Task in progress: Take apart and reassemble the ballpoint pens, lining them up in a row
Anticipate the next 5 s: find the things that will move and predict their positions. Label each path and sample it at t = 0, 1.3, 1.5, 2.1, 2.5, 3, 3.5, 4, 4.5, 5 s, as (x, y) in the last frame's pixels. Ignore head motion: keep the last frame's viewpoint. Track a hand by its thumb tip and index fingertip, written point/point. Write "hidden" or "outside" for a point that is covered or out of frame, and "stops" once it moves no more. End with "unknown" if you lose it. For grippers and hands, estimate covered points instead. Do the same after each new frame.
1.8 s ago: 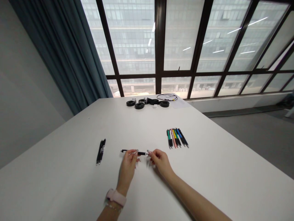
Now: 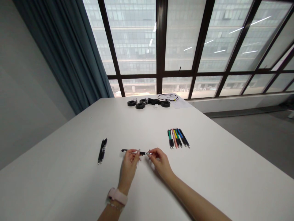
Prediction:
right hand: (149, 155)/(149, 154) (149, 154)/(150, 158) (149, 153)/(151, 159) (151, 151)/(151, 153) (150, 154)/(149, 153) (149, 155)/(149, 154) (150, 152)/(150, 156) (153, 149)/(153, 159) (152, 150)/(152, 158) (150, 152)/(150, 159)

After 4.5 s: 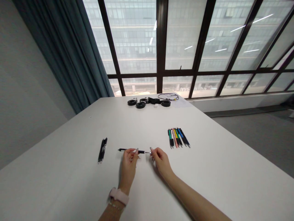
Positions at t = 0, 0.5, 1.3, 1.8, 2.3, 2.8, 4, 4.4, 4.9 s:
left hand: (137, 151)/(134, 151) (139, 152)/(135, 151) (140, 152)/(137, 152) (139, 152)/(136, 151) (138, 153)/(138, 151) (138, 153)/(137, 151) (136, 150)/(141, 154) (136, 150)/(142, 151) (137, 149)/(142, 150)
right hand: (152, 149)/(152, 157) (150, 151)/(150, 158) (148, 154)/(150, 157) (148, 154)/(149, 152) (147, 156)/(145, 154) (148, 154)/(147, 153) (146, 156)/(145, 155) (148, 153)/(149, 153) (152, 150)/(150, 148)

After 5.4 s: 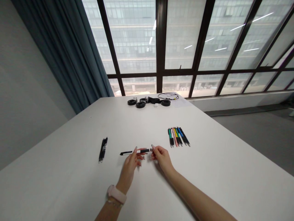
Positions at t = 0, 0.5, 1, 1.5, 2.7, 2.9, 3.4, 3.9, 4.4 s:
right hand: (152, 146)/(152, 153) (155, 145)/(155, 155) (154, 145)/(153, 155) (154, 145)/(154, 156) (152, 147)/(154, 162) (153, 148)/(154, 162) (152, 149)/(152, 163) (155, 145)/(154, 162) (151, 148)/(151, 153)

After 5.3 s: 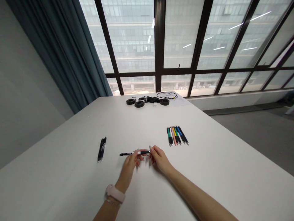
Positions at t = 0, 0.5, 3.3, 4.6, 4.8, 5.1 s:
white pen with black grip and clip: (136, 153) (137, 154) (167, 134) (165, 135) stops
left hand: (139, 150)/(143, 151) (141, 151)/(145, 154) (131, 146)/(136, 150) (123, 151)/(123, 153) (105, 152)/(101, 149) (105, 154)/(99, 153)
right hand: (150, 147)/(151, 155) (149, 148)/(149, 159) (166, 141)/(165, 142) (147, 160)/(150, 164) stops

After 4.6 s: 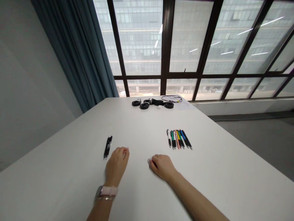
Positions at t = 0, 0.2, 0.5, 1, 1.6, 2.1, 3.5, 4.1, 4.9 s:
black pen with clear patterned barrel: (109, 147) (109, 147) (109, 147) (109, 148) (112, 147) (141, 149) (150, 152) stops
left hand: (128, 150)/(128, 152) (112, 150)/(108, 146) (111, 152)/(106, 150) (110, 151)/(104, 151) (110, 151)/(107, 154) (139, 153)/(137, 155) (139, 152)/(138, 159) stops
right hand: (151, 160)/(153, 165) (151, 160)/(154, 165) (151, 160)/(154, 165) (151, 161)/(154, 165) (151, 160)/(154, 165) (156, 152)/(158, 160) (158, 151)/(160, 160) (153, 155)/(157, 161) (146, 162)/(153, 162)

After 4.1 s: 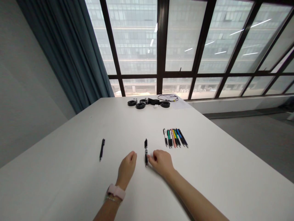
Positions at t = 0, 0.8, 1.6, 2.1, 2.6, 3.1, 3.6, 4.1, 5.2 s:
black pen with clear patterned barrel: (146, 153) (146, 153) (140, 149) (137, 152) (137, 154) stops
left hand: (135, 153)/(134, 161) (136, 154)/(135, 161) (138, 151)/(140, 158) (136, 149)/(134, 157) (135, 149)/(133, 160) (138, 152)/(142, 149) (140, 152)/(140, 162) (138, 151)/(138, 163) (139, 151)/(138, 163)
right hand: (149, 155)/(153, 161) (142, 163)/(149, 162) (151, 150)/(150, 161) (151, 148)/(151, 160) (150, 150)/(153, 160) (152, 148)/(154, 160) (151, 149)/(153, 159) (151, 149)/(149, 153) (150, 149)/(148, 150)

